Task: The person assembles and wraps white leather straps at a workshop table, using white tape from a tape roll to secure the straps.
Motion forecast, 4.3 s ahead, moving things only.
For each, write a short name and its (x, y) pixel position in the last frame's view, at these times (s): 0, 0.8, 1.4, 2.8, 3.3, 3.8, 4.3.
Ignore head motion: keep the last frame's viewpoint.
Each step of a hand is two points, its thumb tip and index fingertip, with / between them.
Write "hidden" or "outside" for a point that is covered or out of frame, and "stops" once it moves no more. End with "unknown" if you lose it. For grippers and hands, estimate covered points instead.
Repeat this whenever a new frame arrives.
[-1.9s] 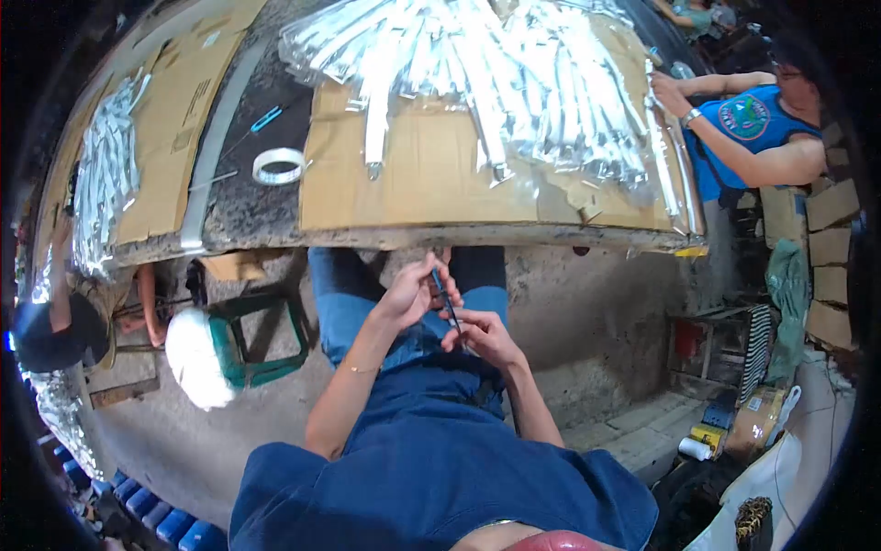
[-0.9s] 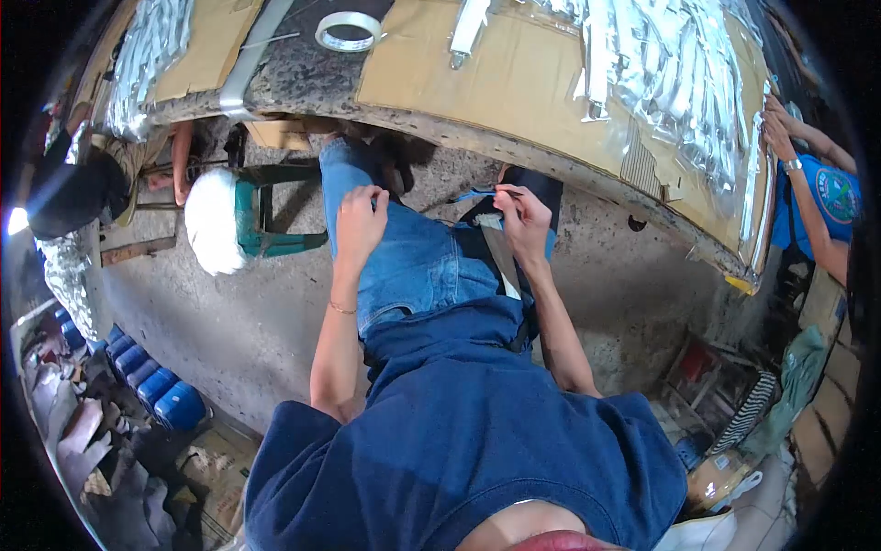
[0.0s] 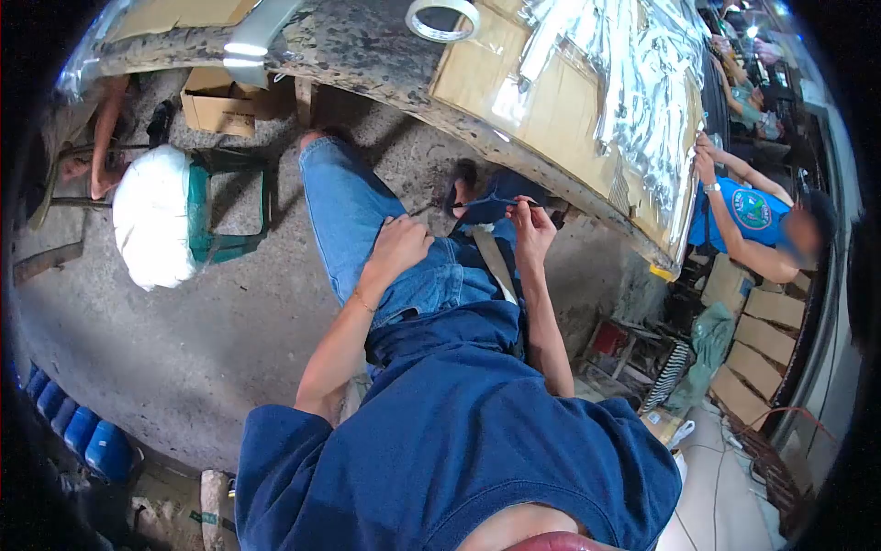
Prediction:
small blue-handled screwdriver: (496, 201) (482, 201) (475, 222) (443, 236) stops
left hand: (428, 240)/(422, 237) (478, 300)/(459, 274) (483, 306)/(461, 274) (400, 214)/(394, 211) (400, 208)/(393, 205) stops
right hand: (522, 201)/(516, 198) (518, 189)/(513, 183) (496, 192)/(488, 188) (443, 237)/(447, 240) stops

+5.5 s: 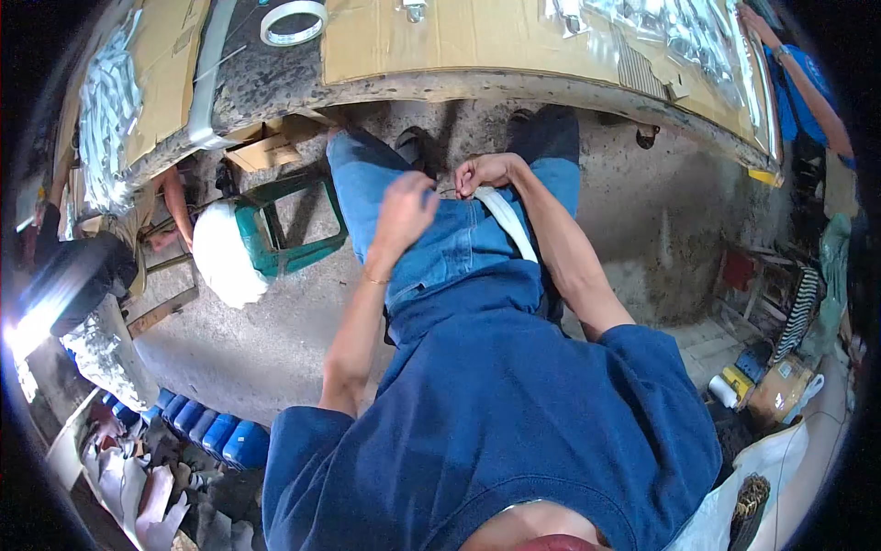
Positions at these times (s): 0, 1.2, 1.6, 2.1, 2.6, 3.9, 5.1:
small blue-handled screwdriver: (458, 187) (468, 196) (463, 197) (458, 188) (460, 191) hidden (455, 205)
left hand: (427, 186)/(419, 182) (407, 173)/(405, 170) (416, 173)/(416, 175) (390, 170)/(390, 169) (397, 181)/(395, 183) (440, 188)/(444, 182) (451, 226)/(435, 229)

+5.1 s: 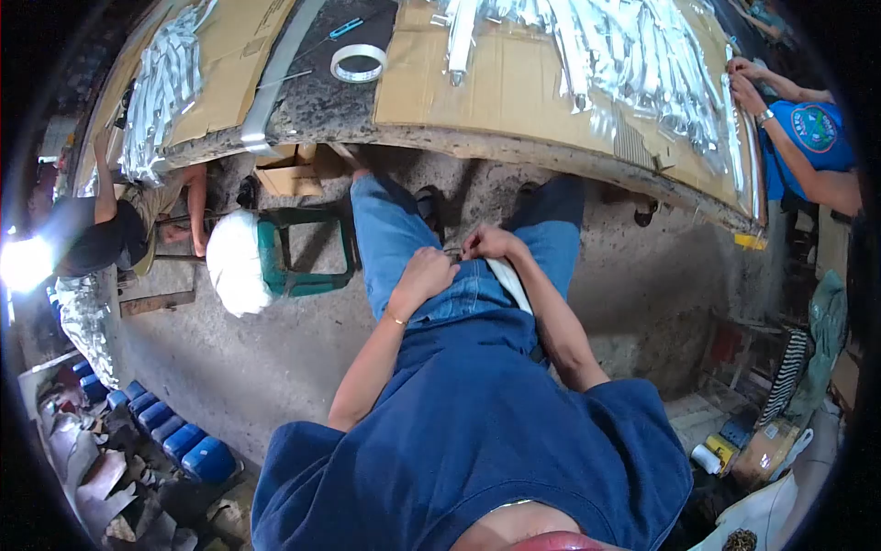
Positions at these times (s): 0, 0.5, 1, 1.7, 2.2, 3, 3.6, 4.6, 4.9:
small blue-handled screwdriver: (463, 253) (478, 250) (471, 242) (470, 235) (470, 228) (467, 241) (468, 238) (492, 227) (506, 196)
white tape roll: (358, 63) (358, 63) (362, 56) hidden hidden hidden hidden (453, 216) (386, 196)
left hand: (457, 269)/(443, 270) (457, 235)/(453, 233) (384, 47)/(376, 34) (375, 59)/(371, 55) (445, 224)/(458, 205) (452, 239)/(456, 244) (458, 244)/(457, 248) (443, 218)/(449, 215) (381, 215)/(386, 213)
right hand: (467, 260)/(465, 255) (481, 248)/(472, 241) (471, 251)/(463, 239) (395, 58)/(392, 57) (473, 214)/(473, 218) (469, 235)/(468, 236) (467, 240)/(470, 244) (491, 201)/(495, 202) (513, 176)/(517, 174)

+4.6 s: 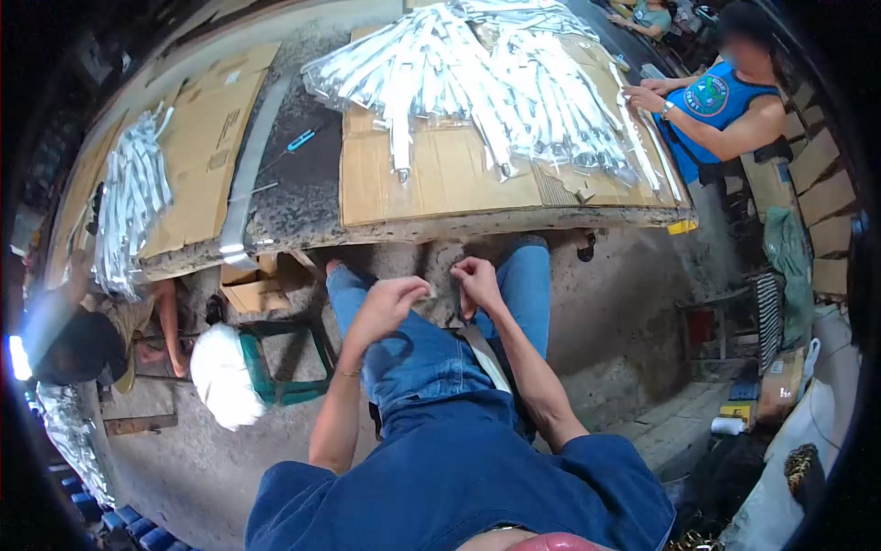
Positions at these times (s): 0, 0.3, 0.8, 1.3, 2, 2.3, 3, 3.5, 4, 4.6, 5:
small blue-handled screwdriver: (458, 296) (465, 264) hidden hidden hidden hidden (436, 269) (465, 274) hidden hidden hidden
white tape roll: (425, 292) (378, 294) (393, 333) (413, 304) (399, 290) (393, 279) (379, 254) hidden hidden (396, 312) (389, 304)
left hand: (422, 291)/(425, 288) (372, 298)/(374, 296) (384, 330)/(388, 328) (408, 302)/(410, 304) (389, 290)/(393, 291) (414, 285)/(413, 285) (397, 261)/(395, 256) (386, 258)/(387, 246) (382, 278)/(378, 277) (388, 304)/(388, 301) (423, 291)/(421, 291)
right hand: (453, 274)/(456, 274) (467, 246)/(469, 243) (458, 243)/(463, 242) (431, 261)/(437, 259) (437, 275)/(439, 256) (435, 293)/(425, 264) (445, 273)/(444, 268) (460, 279)/(459, 271) (444, 280)/(439, 276) (416, 298)/(397, 274) (434, 294)/(435, 294)

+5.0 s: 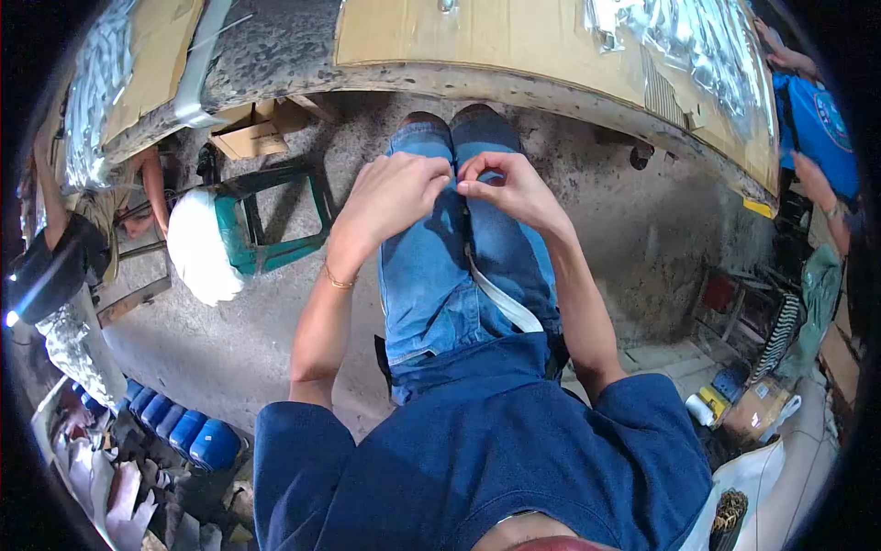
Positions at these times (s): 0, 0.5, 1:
white tape roll: (389, 192) (381, 174) (375, 158)
left hand: (446, 180)/(443, 177) (447, 147)/(437, 144) (444, 147)/(434, 143)
right hand: (461, 185)/(464, 183) (473, 154)/(469, 154) (471, 156)/(467, 158)

